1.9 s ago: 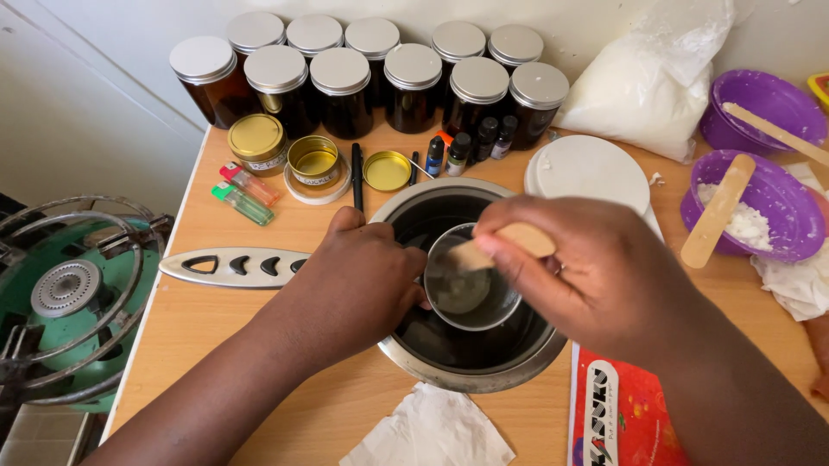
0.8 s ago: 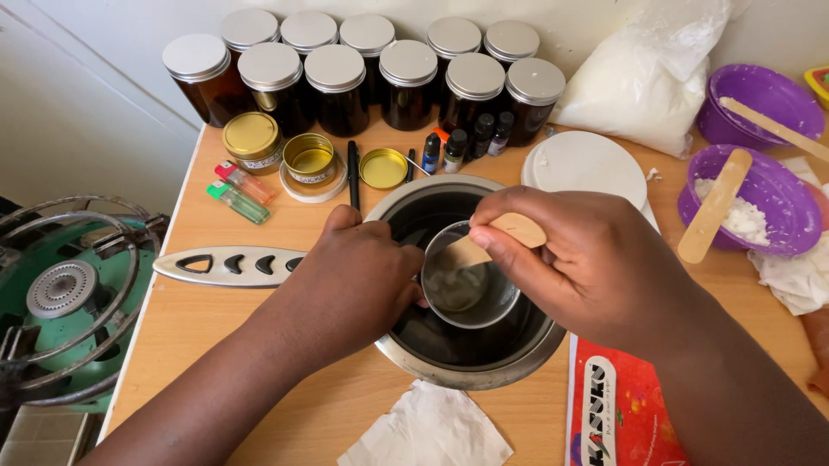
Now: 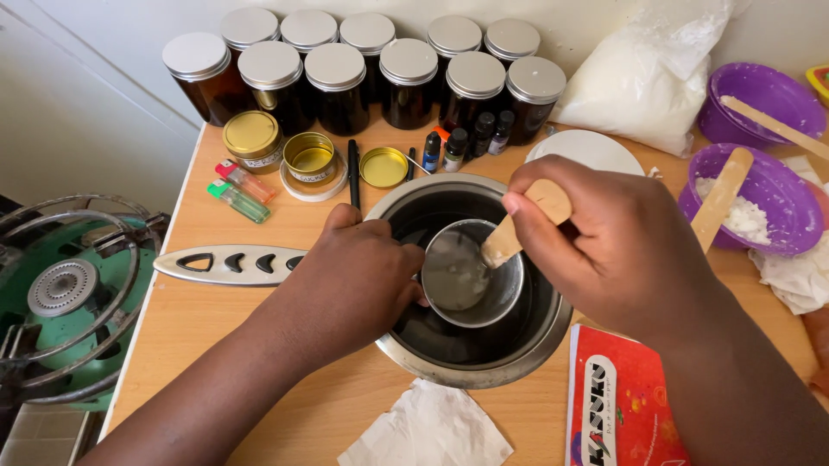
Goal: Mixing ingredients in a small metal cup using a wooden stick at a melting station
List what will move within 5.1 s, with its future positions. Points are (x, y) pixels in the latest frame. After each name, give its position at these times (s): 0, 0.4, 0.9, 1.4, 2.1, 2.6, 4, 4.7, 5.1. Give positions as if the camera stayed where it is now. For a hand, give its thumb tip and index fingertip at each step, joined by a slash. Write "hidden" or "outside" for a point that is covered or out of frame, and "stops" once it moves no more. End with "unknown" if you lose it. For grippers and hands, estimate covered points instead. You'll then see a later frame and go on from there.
wooden stirring stick: (521, 227) (522, 222) (521, 223) (509, 229) (524, 225) (516, 230) (499, 236) (520, 225) (514, 230)
right hand: (517, 201)/(520, 217) (522, 197)/(524, 202) (522, 200)/(525, 201) (509, 207)/(508, 213) (526, 198)/(528, 203) (518, 204)/(518, 216) (501, 214)/(499, 221) (521, 198)/(524, 197) (510, 209)/(511, 212)

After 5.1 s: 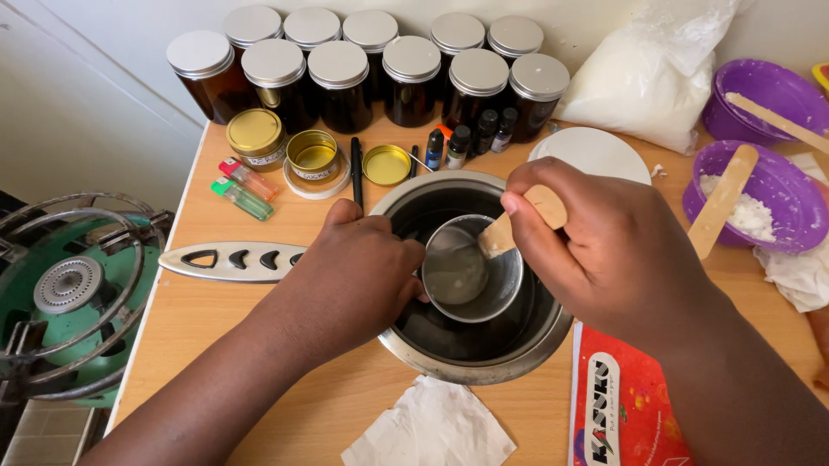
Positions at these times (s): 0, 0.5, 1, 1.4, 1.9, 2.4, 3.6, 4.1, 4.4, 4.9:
wooden stirring stick: (518, 225) (495, 237) (483, 266) (486, 262) (493, 258) (506, 237) (576, 177) (585, 180) (562, 167) (552, 184)
small metal cup: (473, 268) (471, 268) (469, 270) (469, 274) (468, 271) (470, 270) (471, 266) (469, 269) (467, 278) (460, 256)
left hand: (417, 287)/(398, 285) (418, 286)/(399, 284) (413, 284)/(399, 281) (415, 289)/(400, 284) (412, 283)/(399, 282) (415, 287)/(399, 283) (419, 286)/(398, 277) (414, 283)/(397, 280) (407, 283)/(396, 281) (404, 268)/(389, 272)
right hand: (514, 204)/(515, 207) (493, 221)/(489, 222) (472, 262)/(460, 252) (471, 257)/(464, 256) (477, 254)/(479, 260) (496, 224)/(497, 230) (600, 116)/(580, 141) (630, 81)/(615, 122) (618, 57)/(600, 115) (579, 89)/(591, 132)

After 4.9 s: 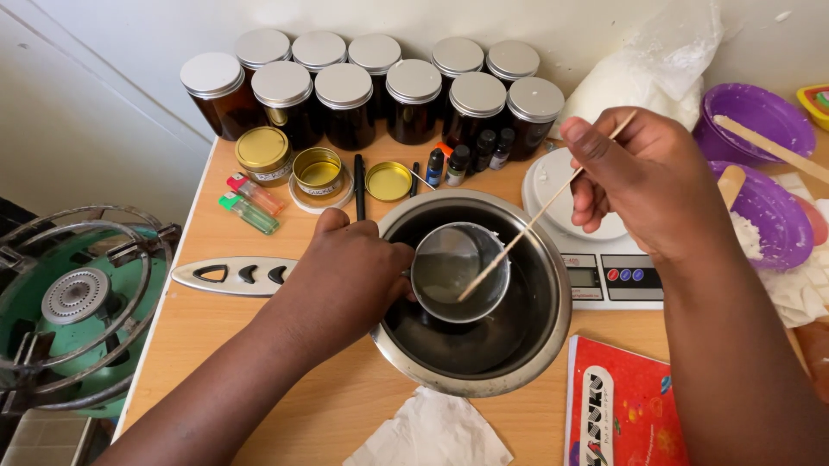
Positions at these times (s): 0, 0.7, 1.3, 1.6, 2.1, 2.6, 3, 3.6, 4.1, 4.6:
wooden stirring stick: (547, 207) (504, 227) (535, 256) (535, 258) (552, 257) (573, 236) (553, 213) (484, 242) (499, 240) (544, 201)
right hand: (570, 122)/(582, 159) (512, 216)/(518, 215) (566, 241)/(547, 235) (556, 240)/(542, 240) (580, 238)/(564, 233) (600, 195)/(583, 207) (570, 180)/(553, 180) (489, 229)/(475, 222) (518, 239)/(494, 241) (564, 167)/(550, 176)

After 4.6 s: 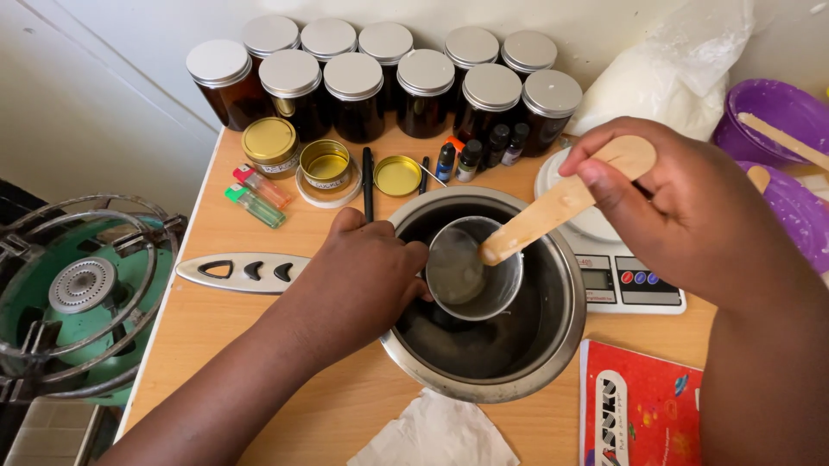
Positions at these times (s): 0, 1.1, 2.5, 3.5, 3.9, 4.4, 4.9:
wooden stirring stick: (563, 203) (567, 186) (599, 158) (623, 218) (597, 184) (582, 181) (612, 168)
right hand: (587, 168)/(570, 177) (616, 158)/(597, 159) (637, 113)/(649, 130) (673, 234)/(678, 216) (649, 129)/(645, 165) (633, 128)/(635, 161) (670, 100)/(668, 129)

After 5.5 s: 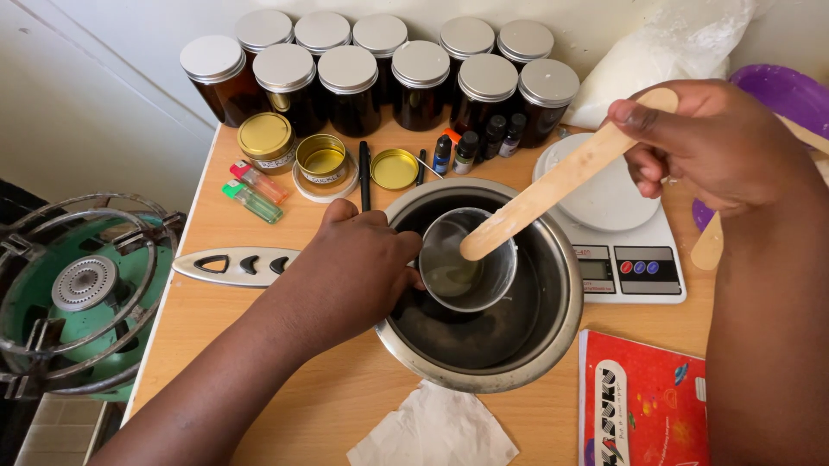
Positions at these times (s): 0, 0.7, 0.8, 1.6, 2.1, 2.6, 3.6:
wooden stirring stick: (567, 176) (626, 147) (606, 164) (595, 164) (631, 131) (580, 185) (651, 149)
right hand: (614, 111)/(627, 145) (694, 69)/(711, 114) (667, 94)/(658, 111) (660, 90)/(649, 116) (741, 45)/(726, 121) (646, 150)/(611, 143) (732, 112)/(705, 107)

